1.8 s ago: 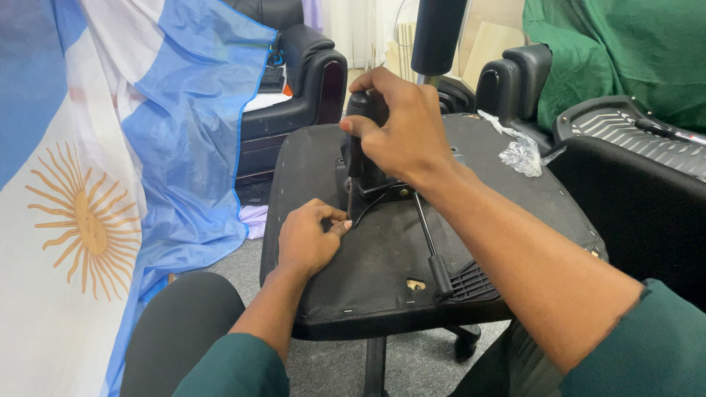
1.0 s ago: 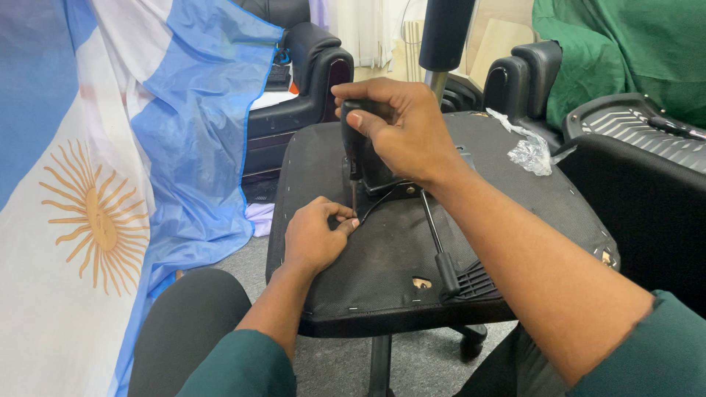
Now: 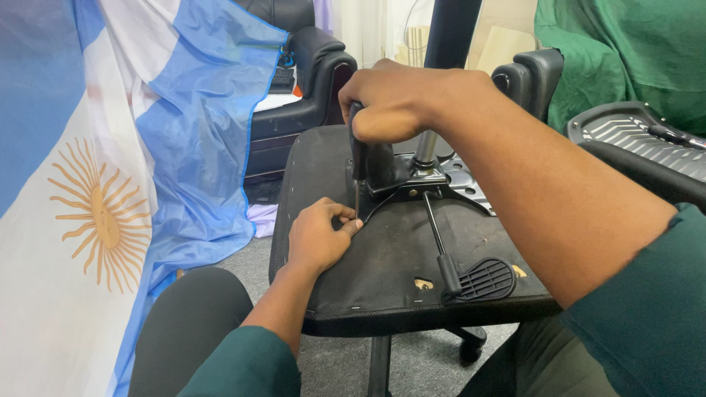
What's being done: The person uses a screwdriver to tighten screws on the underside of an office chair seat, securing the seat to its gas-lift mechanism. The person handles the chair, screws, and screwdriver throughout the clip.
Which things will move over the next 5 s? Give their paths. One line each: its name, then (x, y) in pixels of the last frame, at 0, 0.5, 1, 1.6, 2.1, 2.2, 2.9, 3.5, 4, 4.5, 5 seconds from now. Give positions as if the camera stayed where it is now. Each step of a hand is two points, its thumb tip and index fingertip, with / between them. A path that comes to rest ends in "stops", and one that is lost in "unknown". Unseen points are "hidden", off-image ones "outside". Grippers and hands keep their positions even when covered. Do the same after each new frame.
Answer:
right hand: (380, 134)/(363, 128) (361, 151)/(349, 136) (359, 148)/(356, 136) (374, 143)/(356, 141) (363, 152)/(358, 136) (368, 151)/(354, 137) (360, 139)/(361, 131) (353, 151)/(333, 135) (337, 132)/(324, 91) (362, 110)/(360, 83) (359, 102)/(351, 83)

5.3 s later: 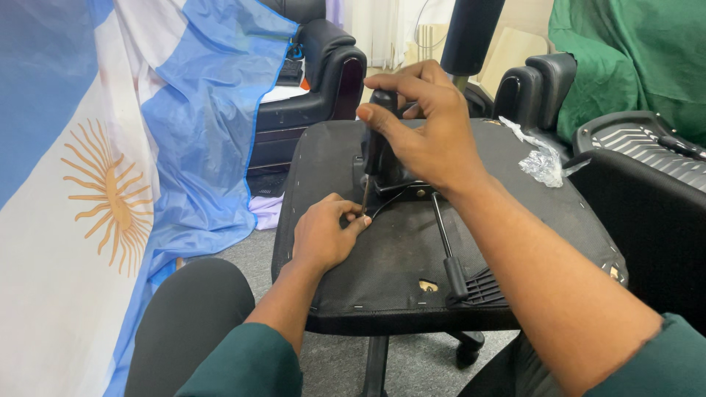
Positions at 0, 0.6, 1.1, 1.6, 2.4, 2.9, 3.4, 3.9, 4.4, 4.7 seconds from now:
right hand: (368, 114)/(372, 81) (370, 109)/(360, 88) (356, 113)/(350, 91) (363, 104)/(369, 86) (365, 136)/(372, 122) (373, 149)/(353, 126) (380, 144)/(365, 132) (384, 142)/(368, 132) (378, 140)/(372, 122) (385, 144)/(369, 139)

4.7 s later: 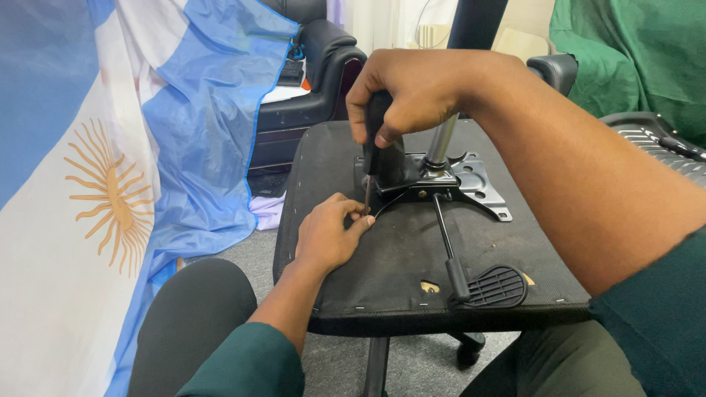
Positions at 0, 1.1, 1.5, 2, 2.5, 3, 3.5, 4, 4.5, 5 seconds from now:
right hand: (385, 145)/(369, 140) (384, 144)/(371, 132) (377, 133)/(384, 112) (374, 143)/(362, 121) (378, 143)/(360, 126) (382, 145)/(366, 129) (373, 137)/(374, 117) (363, 135)/(370, 102) (351, 129)/(371, 98) (342, 137)/(358, 108)

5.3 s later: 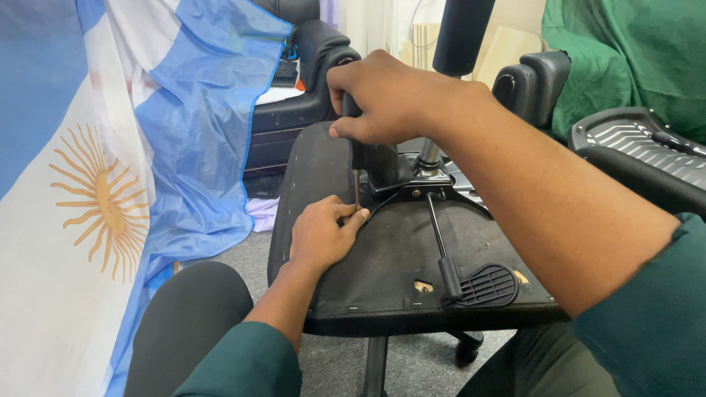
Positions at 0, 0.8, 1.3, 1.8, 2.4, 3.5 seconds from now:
black-handled screwdriver: (356, 152) (362, 149) (364, 158) (388, 146) (467, 180) (465, 217)
right hand: (337, 134)/(349, 111) (359, 120)/(343, 83) (344, 147)/(347, 94) (385, 116)/(403, 91) (502, 163)/(517, 160) (479, 235)/(502, 213)

